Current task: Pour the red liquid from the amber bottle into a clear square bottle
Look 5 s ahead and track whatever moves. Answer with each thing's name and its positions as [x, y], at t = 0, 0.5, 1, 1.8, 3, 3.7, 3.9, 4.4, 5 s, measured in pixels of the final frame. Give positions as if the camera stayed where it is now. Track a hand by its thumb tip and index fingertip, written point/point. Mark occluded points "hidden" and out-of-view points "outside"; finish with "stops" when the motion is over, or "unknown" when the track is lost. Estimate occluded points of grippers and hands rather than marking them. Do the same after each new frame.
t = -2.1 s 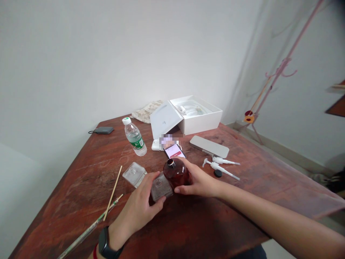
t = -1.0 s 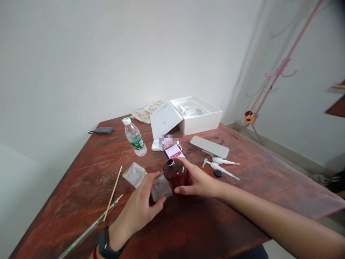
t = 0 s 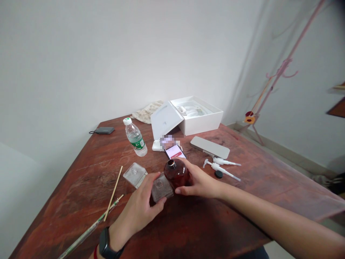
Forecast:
left hand: [161, 197]/[162, 175] [161, 197]/[162, 175] [162, 197]/[162, 175] [161, 197]/[162, 175] [161, 197]/[161, 175] [132, 196]/[141, 172] [122, 184]/[135, 168] [145, 175]/[132, 163] [138, 173]/[130, 162]
right hand: [175, 196]/[170, 161] [175, 196]/[170, 161] [175, 196]/[170, 161] [175, 196]/[170, 161] [175, 196]/[170, 164] [176, 188]/[176, 155] [176, 181]/[178, 149] [175, 186]/[176, 155] [176, 191]/[176, 154]

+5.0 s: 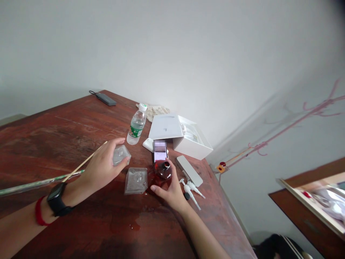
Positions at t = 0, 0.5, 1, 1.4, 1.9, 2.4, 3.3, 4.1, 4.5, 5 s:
left hand: [127, 155]/[125, 142] [136, 179]/[141, 181] [133, 175]/[141, 165] [119, 160]/[123, 137] [128, 160]/[118, 132] [126, 156]/[121, 132] [127, 157]/[120, 132] [127, 158]/[126, 138] [131, 163]/[136, 161] [131, 165]/[135, 172]
right hand: [151, 189]/[165, 159] [167, 181]/[165, 159] [164, 179]/[164, 161] stops

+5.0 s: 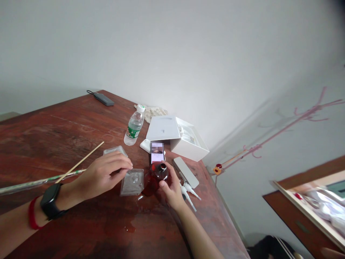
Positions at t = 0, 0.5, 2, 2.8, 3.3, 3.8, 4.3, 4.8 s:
clear square bottle: [115, 153] [115, 153] [115, 153] [115, 153] [118, 157] [118, 156] [119, 156] [123, 158]
left hand: [127, 166]/[131, 173] [127, 167]/[130, 174] [123, 172]/[122, 179] [125, 168]/[125, 176] [122, 160]/[122, 144] [122, 161]/[117, 138] [123, 161]/[117, 139] [128, 162]/[118, 132]
right hand: [159, 183]/[161, 163] [159, 183]/[161, 163] [159, 182]/[161, 163] [158, 182]/[161, 163] [159, 182]/[160, 163] [159, 181]/[161, 161] [160, 180]/[162, 160] [176, 174]/[177, 167]

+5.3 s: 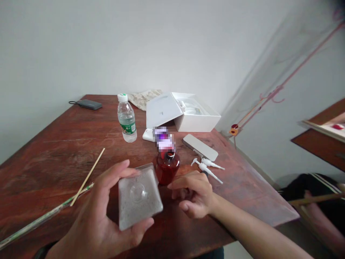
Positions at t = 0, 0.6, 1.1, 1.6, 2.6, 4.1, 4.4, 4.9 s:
clear square bottle: [147, 170] [147, 170] [147, 170] [147, 170] [143, 177] [119, 154] stops
clear square bottle: [139, 197] [158, 219] [158, 210] [178, 200] [221, 148] [210, 146] [200, 150] [198, 152]
left hand: [144, 210]/[124, 162] [157, 246]/[144, 186] [161, 233]/[148, 177] [155, 236]/[142, 177] [145, 185]/[137, 157] [123, 158]/[118, 145] [144, 185]/[152, 172] [152, 213]/[164, 187]
right hand: [179, 212]/[168, 192] outside/[157, 194] [162, 258]/[157, 191] [180, 238]/[174, 170] [226, 158]/[211, 128] [213, 149]/[206, 131] [205, 154]/[196, 136] [204, 158]/[196, 141]

